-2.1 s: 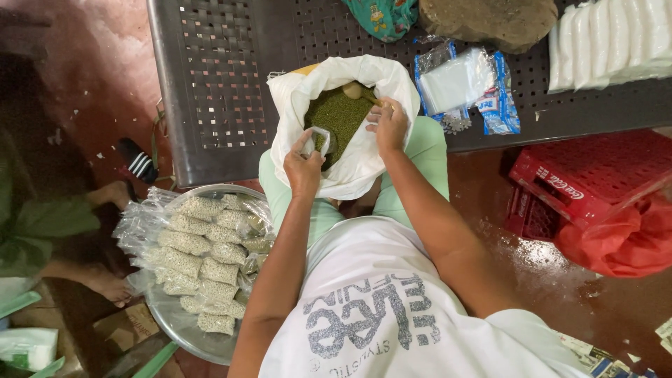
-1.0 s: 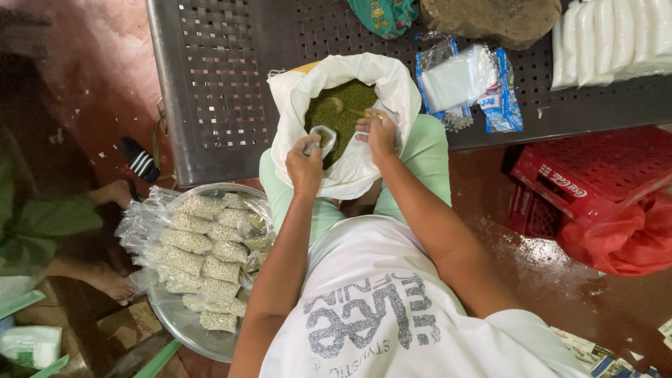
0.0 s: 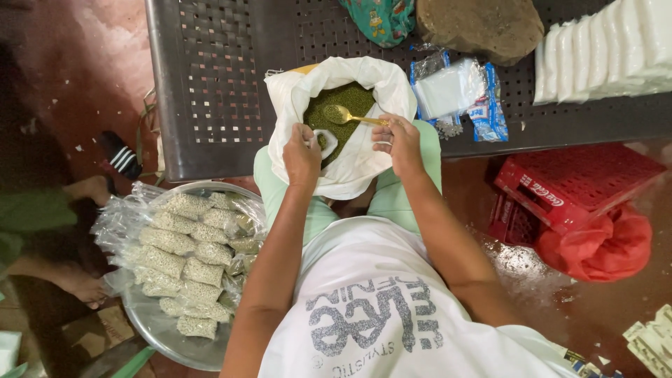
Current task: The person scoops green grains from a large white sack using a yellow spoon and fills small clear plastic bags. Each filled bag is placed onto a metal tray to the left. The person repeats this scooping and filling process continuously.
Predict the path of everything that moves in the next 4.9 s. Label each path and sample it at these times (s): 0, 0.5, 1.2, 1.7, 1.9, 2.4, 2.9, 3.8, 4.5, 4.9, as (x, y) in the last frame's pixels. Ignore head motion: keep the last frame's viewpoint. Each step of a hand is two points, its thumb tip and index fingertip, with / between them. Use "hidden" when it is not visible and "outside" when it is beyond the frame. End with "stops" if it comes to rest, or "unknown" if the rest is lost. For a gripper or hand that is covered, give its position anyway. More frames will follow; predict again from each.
yellow spoon: (359, 119) (360, 136) (331, 134) (372, 113) (363, 108) (358, 111) (343, 128) (343, 121) (347, 137) (323, 141)
small clear plastic bag: (324, 144) (327, 149) (322, 145) (316, 149) (311, 150) (312, 152) (299, 143) (305, 146) (311, 147) (311, 152)
left hand: (314, 142)/(310, 138) (314, 145)/(327, 131) (317, 151)/(320, 127) (308, 155)/(314, 138) (303, 155)/(306, 139) (304, 158)/(312, 142) (293, 151)/(294, 129) (299, 153)/(303, 132) (301, 147)/(309, 126) (302, 153)/(310, 131)
right hand: (392, 120)/(382, 117) (394, 129)/(382, 130) (336, 136)/(338, 134) (385, 116)/(379, 111) (371, 118)/(367, 109) (375, 112)/(369, 111) (365, 128)/(357, 126) (371, 127)/(363, 122) (385, 124)/(373, 126) (339, 130)/(335, 134)

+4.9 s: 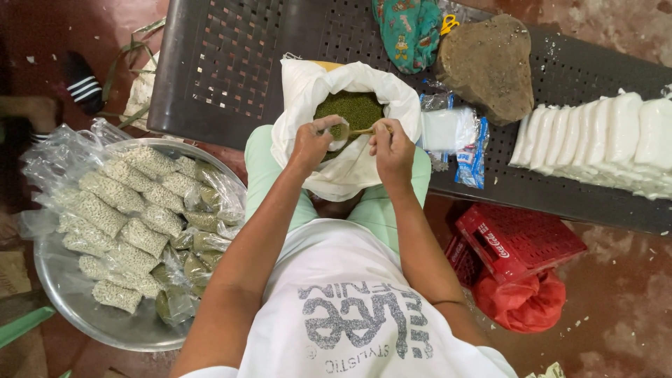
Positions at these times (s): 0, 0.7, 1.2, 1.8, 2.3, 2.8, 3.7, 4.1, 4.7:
yellow spoon: (359, 131) (341, 138) (377, 118) (364, 97) (338, 95) (351, 111) (354, 119) (370, 105) (353, 104)
small clear plastic bag: (334, 139) (333, 136) (329, 133) (329, 127) (322, 128) (319, 131) (328, 129) (326, 129) (315, 128)
left hand: (326, 137)/(340, 119) (327, 139)/(335, 118) (322, 137)/(329, 116) (321, 129)/(326, 113) (312, 130)/(318, 114) (308, 134)/(313, 118) (321, 134)/(327, 110) (317, 134)/(320, 111) (304, 134)/(307, 114)
right hand: (380, 125)/(372, 128) (341, 144)/(341, 136) (410, 124)/(401, 122) (384, 104)/(378, 97) (355, 101)/(348, 94) (375, 117)/(366, 113) (375, 108)/(363, 112) (390, 103)/(377, 104) (374, 112)/(366, 106)

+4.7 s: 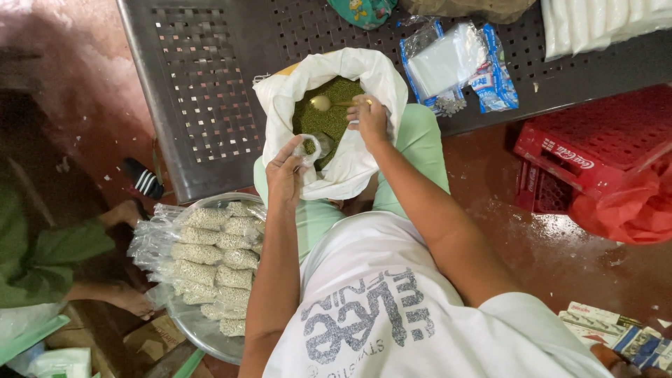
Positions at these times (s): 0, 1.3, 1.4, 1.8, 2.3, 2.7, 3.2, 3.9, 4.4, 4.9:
yellow spoon: (340, 104) (365, 126) (361, 132) (322, 147) (356, 109) (349, 97) (332, 110) (327, 112) (342, 119) (348, 135)
left hand: (303, 160)/(299, 140) (310, 160)/(319, 136) (310, 158)/(319, 132) (310, 165)/(316, 134) (298, 164)/(298, 137) (295, 162)/(294, 137) (294, 162)/(292, 137) (295, 162)/(294, 139) (299, 164)/(298, 139) (300, 160)/(300, 133)
right hand: (363, 101)/(354, 98) (400, 110)/(387, 114) (393, 114)/(380, 119) (325, 144)/(325, 147) (382, 103)/(371, 105) (369, 101)/(363, 94) (356, 110)/(349, 104) (348, 110)/(341, 106) (373, 114)/(364, 111) (382, 119)/(370, 121)

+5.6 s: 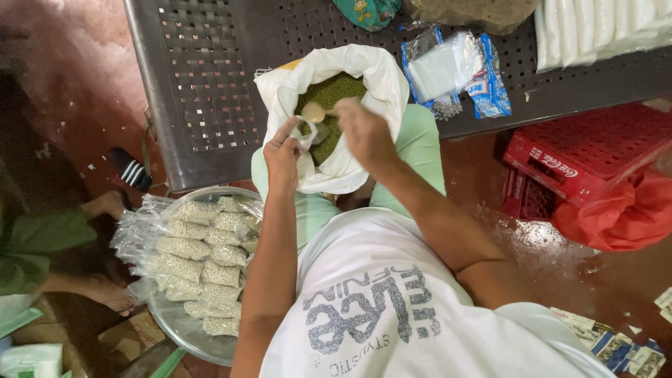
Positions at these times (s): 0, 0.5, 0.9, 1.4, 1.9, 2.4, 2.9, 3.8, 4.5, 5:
yellow spoon: (328, 112) (353, 97) (345, 93) (344, 85) (341, 87) (339, 94) (334, 103) (327, 124) (348, 106) (336, 108)
small clear plastic bag: (307, 132) (307, 133) (308, 142) (307, 141) (310, 144) (308, 143) (308, 142) (306, 142) stops
left hand: (296, 144)/(295, 119) (295, 146)/(292, 122) (296, 154)/(293, 132) (296, 154)/(293, 130) (299, 157)/(296, 134) (301, 154)/(299, 133) (298, 155)/(303, 130) (300, 152)/(298, 123) (294, 155)/(290, 128) (294, 155)/(290, 129)
right hand: (343, 114)/(334, 113) (352, 99)/(351, 102) (350, 88)/(349, 90) (350, 88)/(347, 84) (352, 85)/(348, 81) (361, 91)/(353, 91) (361, 101)/(353, 98) (347, 114)/(336, 116) (375, 102)/(365, 102) (357, 106)/(351, 102)

